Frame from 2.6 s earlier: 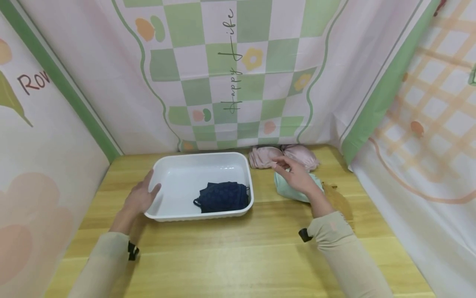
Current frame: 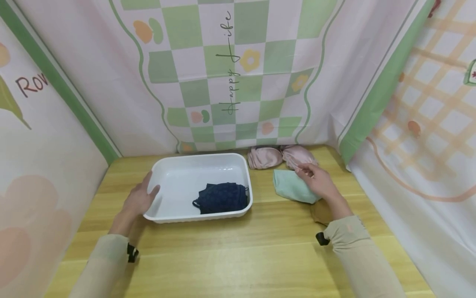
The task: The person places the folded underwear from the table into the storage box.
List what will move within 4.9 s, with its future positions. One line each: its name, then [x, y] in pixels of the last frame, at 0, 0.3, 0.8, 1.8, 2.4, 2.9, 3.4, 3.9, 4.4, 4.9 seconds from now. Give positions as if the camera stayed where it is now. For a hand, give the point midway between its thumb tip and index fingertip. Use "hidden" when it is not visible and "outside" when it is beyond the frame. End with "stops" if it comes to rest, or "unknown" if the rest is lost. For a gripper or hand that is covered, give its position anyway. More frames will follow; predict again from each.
mint green folded underwear: [295, 186] [295, 186] [295, 186] [291, 185] [289, 186] [289, 184] [289, 179] [287, 176] [285, 174] [283, 170]
right hand: [308, 168] [310, 171] [311, 174] [309, 186] [308, 187] [308, 187] [306, 181] [305, 177] [302, 175] [298, 166]

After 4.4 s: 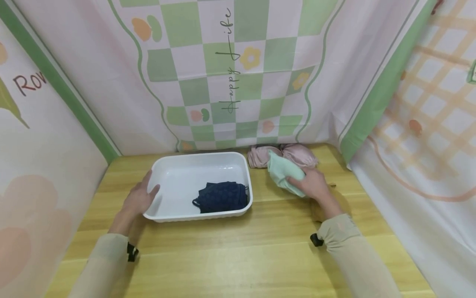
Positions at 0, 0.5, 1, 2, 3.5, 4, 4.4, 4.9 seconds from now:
mint green folded underwear: [286, 173] [284, 169] [281, 166] [269, 161] [246, 158] [236, 159] [231, 159] [227, 161]
right hand: [302, 174] [298, 165] [294, 163] [284, 165] [263, 160] [254, 161] [250, 162] [246, 163]

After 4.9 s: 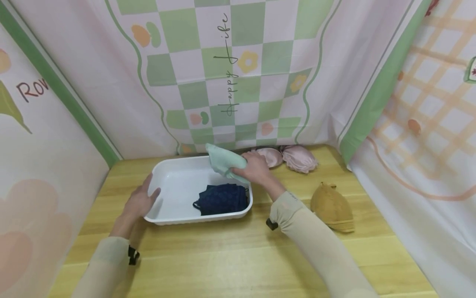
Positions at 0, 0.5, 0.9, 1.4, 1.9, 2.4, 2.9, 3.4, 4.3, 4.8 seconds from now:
mint green folded underwear: [226, 163] [221, 164] [218, 165] [215, 167] [217, 175] [221, 174] stops
right hand: [245, 165] [241, 165] [237, 165] [235, 167] [237, 170] [240, 168] [243, 167] [248, 165] [254, 166] [259, 168]

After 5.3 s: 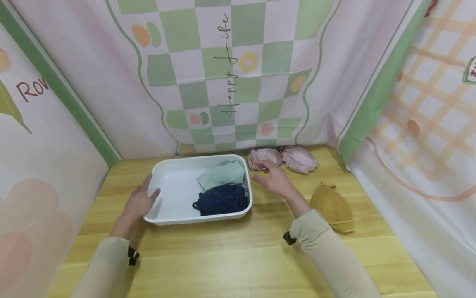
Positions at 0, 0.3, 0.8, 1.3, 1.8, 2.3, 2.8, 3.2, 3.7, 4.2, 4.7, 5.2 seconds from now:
right hand: [264, 169] [268, 170] [274, 170] [281, 172] [288, 174] [293, 175] [299, 176] [305, 177] [313, 180] [322, 183] [326, 184] [330, 187]

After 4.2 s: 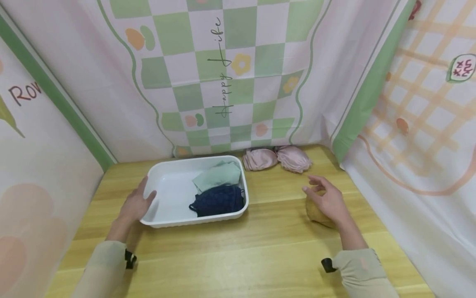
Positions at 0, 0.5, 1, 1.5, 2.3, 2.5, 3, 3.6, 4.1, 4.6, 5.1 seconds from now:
mustard yellow folded bra: [324, 208] [324, 208] [324, 208] [324, 208] [324, 208] [324, 208] [324, 204] [323, 203] [322, 202] [319, 201] [317, 199]
right hand: [316, 181] [320, 182] [324, 185] [330, 188] [336, 193] [337, 195] [338, 201] [336, 207] [335, 209] [331, 210] [330, 210]

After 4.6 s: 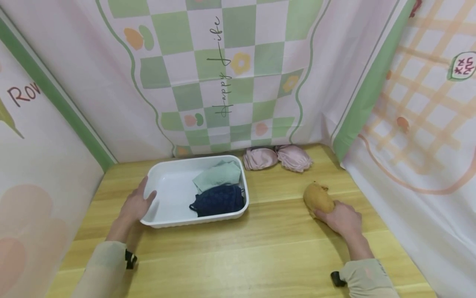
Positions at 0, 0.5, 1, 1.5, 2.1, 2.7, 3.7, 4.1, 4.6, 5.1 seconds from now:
mustard yellow folded bra: [319, 200] [318, 198] [318, 195] [314, 191] [307, 187] [300, 182] [294, 179] [294, 178] [291, 176] [288, 174]
right hand: [331, 209] [331, 209] [329, 206] [325, 203] [317, 199] [310, 193] [304, 190] [303, 189] [300, 186] [297, 185]

